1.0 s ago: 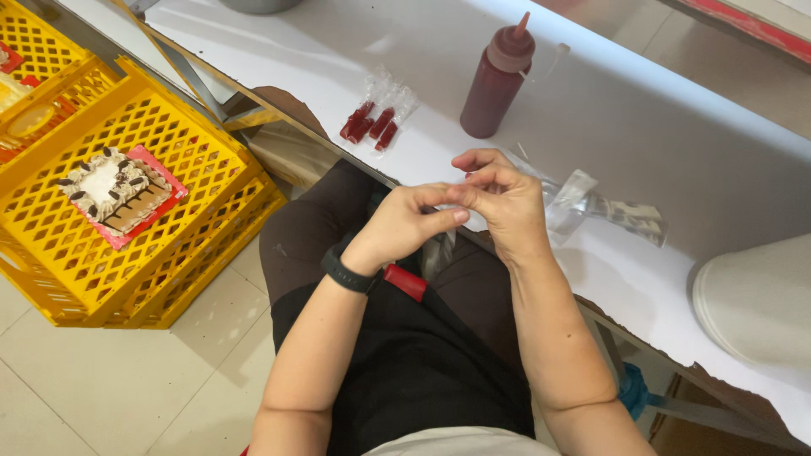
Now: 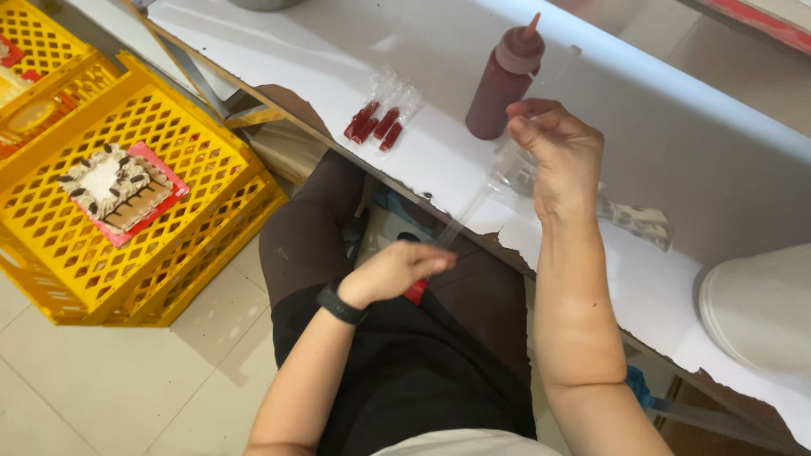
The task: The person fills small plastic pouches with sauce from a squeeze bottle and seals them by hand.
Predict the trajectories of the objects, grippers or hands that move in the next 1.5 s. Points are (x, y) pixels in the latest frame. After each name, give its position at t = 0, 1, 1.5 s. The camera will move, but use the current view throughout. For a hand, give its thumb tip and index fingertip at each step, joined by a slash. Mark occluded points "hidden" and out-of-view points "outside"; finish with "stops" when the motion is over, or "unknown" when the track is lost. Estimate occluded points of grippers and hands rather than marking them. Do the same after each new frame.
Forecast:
red sauce squeeze bottle: (503, 85) (522, 114) (502, 106)
small clear plastic pouch: (461, 222) (417, 210) (427, 220)
left hand: (448, 256)/(456, 248) (410, 210)/(409, 201) (431, 204)/(426, 194)
right hand: (496, 136)/(503, 142) (550, 106)/(512, 104) (502, 113)/(538, 76)

